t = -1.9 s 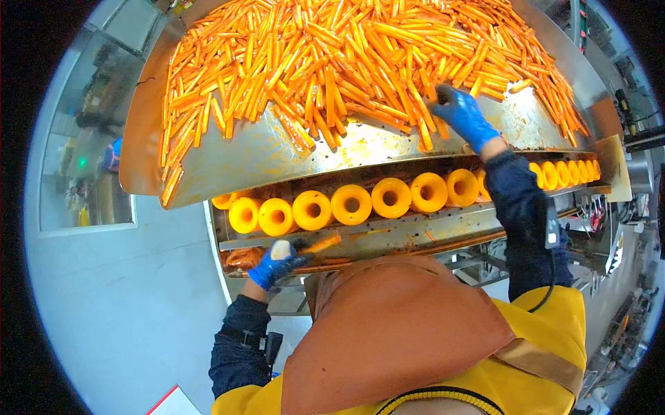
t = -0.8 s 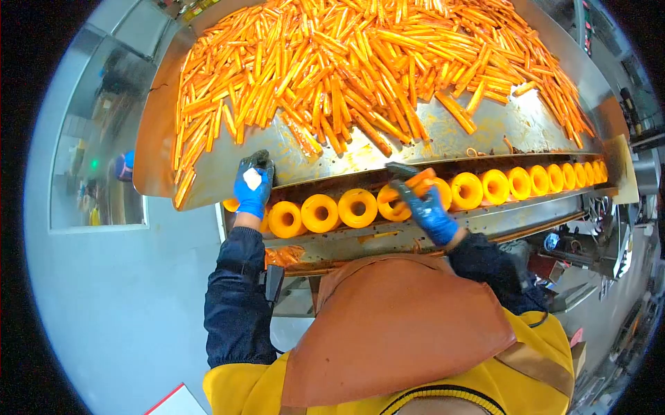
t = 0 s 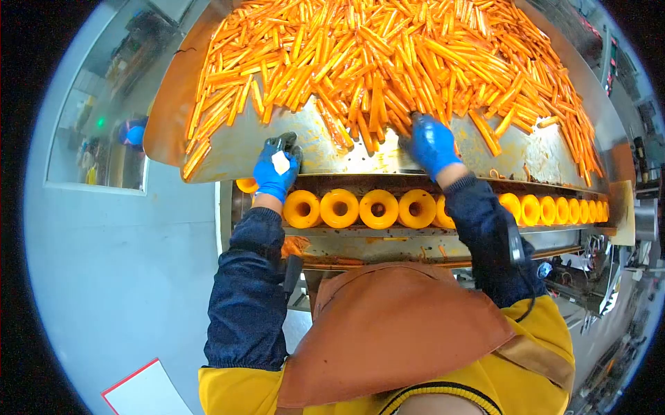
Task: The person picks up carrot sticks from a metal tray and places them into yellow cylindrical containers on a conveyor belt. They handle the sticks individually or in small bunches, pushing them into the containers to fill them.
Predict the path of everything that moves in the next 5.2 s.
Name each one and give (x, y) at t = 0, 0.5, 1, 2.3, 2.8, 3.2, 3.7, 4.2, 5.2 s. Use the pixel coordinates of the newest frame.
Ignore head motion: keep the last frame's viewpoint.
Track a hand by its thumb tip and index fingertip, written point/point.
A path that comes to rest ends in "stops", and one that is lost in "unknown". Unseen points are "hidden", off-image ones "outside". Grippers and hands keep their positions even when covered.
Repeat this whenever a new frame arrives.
bunch of carrot sticks: (407, 129) (405, 163) (362, 196) hidden hidden hidden hidden hidden hidden
bunch of carrot sticks: hidden hidden hidden (431, 118) (432, 141) (409, 212) (389, 210) hidden hidden
right hand: (404, 132)/(413, 122) (396, 169)/(392, 160) (354, 203)/(353, 199) (420, 142)/(420, 120) (428, 146)/(419, 147) (408, 221)/(403, 221) (373, 201)/(371, 197) (353, 178)/(356, 161) (397, 140)/(391, 124)

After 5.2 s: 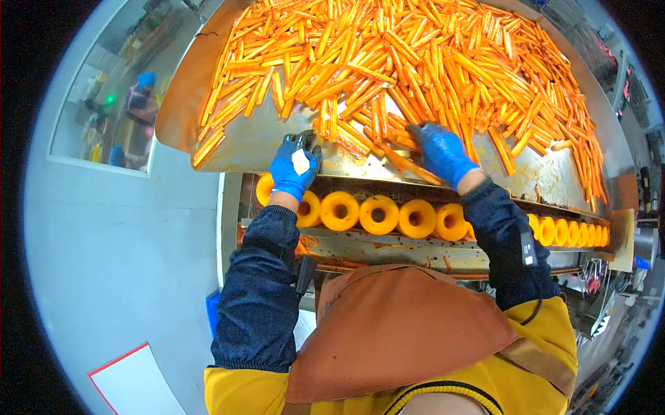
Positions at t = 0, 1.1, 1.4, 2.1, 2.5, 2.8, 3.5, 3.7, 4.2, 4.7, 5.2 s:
bunch of carrot sticks: (414, 150) (425, 201) (417, 202) hidden hidden hidden hidden hidden hidden hidden hidden
bunch of carrot sticks: hidden (434, 172) (434, 172) (423, 146) (404, 200) (362, 205) hidden hidden hidden hidden hidden
bunch of carrot sticks: hidden (427, 145) (427, 145) (427, 145) (427, 145) (427, 145) (393, 121) (397, 119) (412, 202) (352, 214) (300, 215)
left hand: (316, 148)/(310, 134) (316, 149)/(310, 135) (317, 150)/(310, 136) (317, 148)/(310, 135) (316, 148)/(310, 136) (316, 148)/(310, 135) (316, 148)/(310, 135) (316, 148)/(309, 136) (316, 149)/(310, 135) (317, 150)/(310, 134) (304, 143)/(305, 132)
right hand: (419, 151)/(415, 134) (411, 201)/(413, 188) (403, 194)/(397, 185) (425, 159)/(429, 147) (401, 201)/(401, 193) (367, 211)/(365, 196) (371, 113)/(382, 105) (391, 112)/(388, 113) (395, 199)/(401, 201) (352, 203)/(347, 189) (316, 214)/(313, 195)

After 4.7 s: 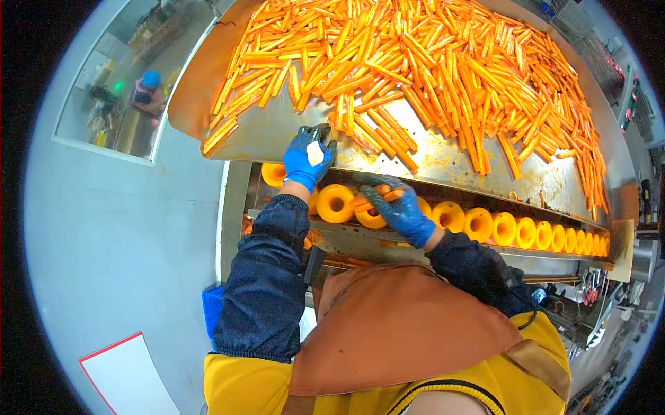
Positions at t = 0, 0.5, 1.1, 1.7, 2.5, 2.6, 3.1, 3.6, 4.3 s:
bunch of carrot sticks: (376, 198) (319, 200) hidden hidden hidden hidden hidden hidden hidden
bunch of carrot sticks: (394, 138) (394, 138) (401, 114) (374, 183) (385, 180) (389, 175) (344, 176) hidden hidden
left hand: (332, 143)/(325, 127) (320, 135)/(321, 125) (293, 139)/(293, 131) stops
right hand: (366, 196)/(362, 181) (328, 205)/(326, 186) (403, 126)/(405, 116) (365, 194)/(360, 183) (359, 189)/(352, 177) (357, 190)/(351, 177) (346, 201)/(344, 186) (331, 115)/(346, 112) (355, 147)/(364, 136)

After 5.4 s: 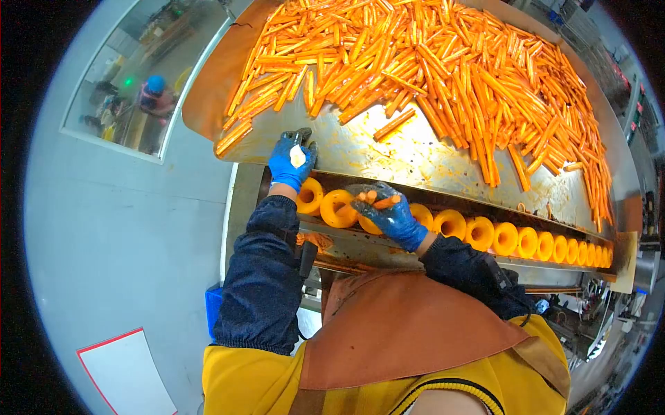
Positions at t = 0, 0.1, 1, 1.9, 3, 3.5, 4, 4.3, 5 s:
bunch of carrot sticks: hidden hidden hidden (480, 156) (386, 192) (409, 194) (381, 201) (395, 193) hidden
carrot stick: hidden hidden hidden hidden hidden hidden (360, 211) (341, 254) (356, 260)
left hand: (313, 145)/(307, 133) (313, 145)/(307, 133) (312, 145)/(306, 133) (313, 145)/(309, 132) (312, 144)/(306, 133) (313, 145)/(307, 132) (312, 145)/(306, 132) (312, 145)/(305, 132) (345, 263)/(344, 259)
right hand: (357, 207)/(356, 192) (359, 216)/(356, 198) (358, 202)/(352, 195) (472, 162)/(477, 155) (376, 186)/(369, 168) (396, 197)/(388, 182) (372, 203)/(371, 198) (373, 197)/(370, 188) (436, 107)/(440, 102)

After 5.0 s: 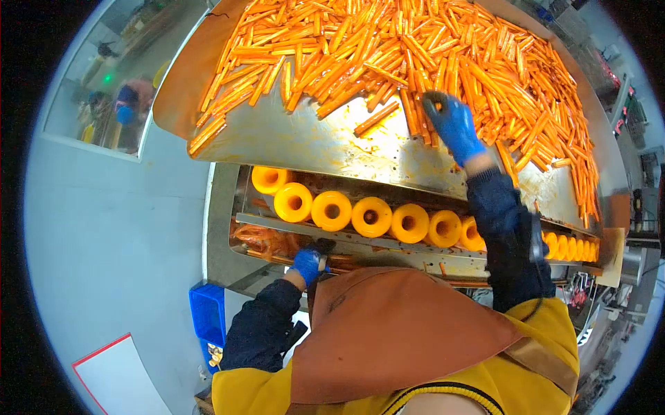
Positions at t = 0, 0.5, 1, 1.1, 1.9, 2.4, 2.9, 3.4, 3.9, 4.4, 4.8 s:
carrot stick: (338, 260) (332, 256) (350, 221) (367, 220) hidden hidden hidden hidden hidden hidden hidden
bunch of carrot sticks: (428, 116) (448, 147) (466, 188) (456, 197) (409, 193) (355, 188) (348, 182) (355, 191) hidden hidden hidden
bunch of carrot sticks: hidden (364, 133) (364, 133) (364, 133) (364, 133) (364, 133) (364, 133) (364, 133) (364, 133) (425, 138) (457, 174)
carrot stick: hidden hidden hidden hidden hidden hidden hidden (367, 234) (374, 262) stops
left hand: (326, 263)/(325, 258) (326, 265)/(326, 254) (347, 225)/(349, 206) (356, 227)/(355, 201) (290, 151)/(289, 139) (288, 145)/(285, 131) (290, 145)/(287, 131) (289, 144)/(286, 130) (294, 149)/(288, 134) (344, 274)/(344, 266) (347, 270)/(344, 260)
right hand: (422, 101)/(427, 96) (438, 147)/(439, 145) (463, 180)/(460, 168) (440, 195)/(436, 185) (389, 196)/(381, 190) (342, 204)/(341, 199) (323, 194)/(323, 178) (361, 205)/(363, 194) (379, 129)/(357, 119) (417, 141)/(424, 132) (450, 175)/(448, 164)

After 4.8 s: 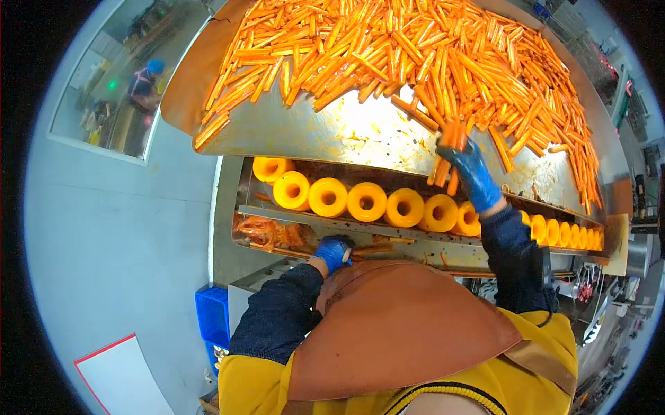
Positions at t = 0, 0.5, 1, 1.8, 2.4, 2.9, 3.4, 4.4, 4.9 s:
bunch of carrot sticks: (449, 156) (434, 184) (415, 185) hidden hidden hidden hidden hidden hidden
carrot stick: (370, 250) (362, 257) (322, 244) (280, 158) hidden hidden hidden hidden hidden
heap of carrot sticks: (401, 60) (401, 60) (401, 60) (401, 60) (396, 53) (392, 71) (412, 105) (458, 116) (458, 116)
bunch of carrot sticks: hidden hidden hidden hidden hidden hidden hidden (329, 92) (405, 188)
bunch of carrot sticks: hidden hidden hidden hidden hidden hidden hidden (488, 201) (462, 205)
left hand: (347, 260)/(345, 251) (358, 258)/(353, 251) (297, 253)/(296, 242) (279, 143)/(276, 122) (268, 28)/(258, 17) (355, 14)/(345, 10) (374, 80)/(379, 63) (335, 93)/(329, 94) (400, 194)/(398, 191)
right hand: (439, 153)/(437, 144) (428, 194)/(426, 183) (414, 179)/(411, 179) (518, 111)/(528, 107) (478, 55)/(487, 58) (450, 55)/(464, 56) (471, 89)/(468, 85) (475, 211)/(467, 202) (449, 215)/(451, 192)

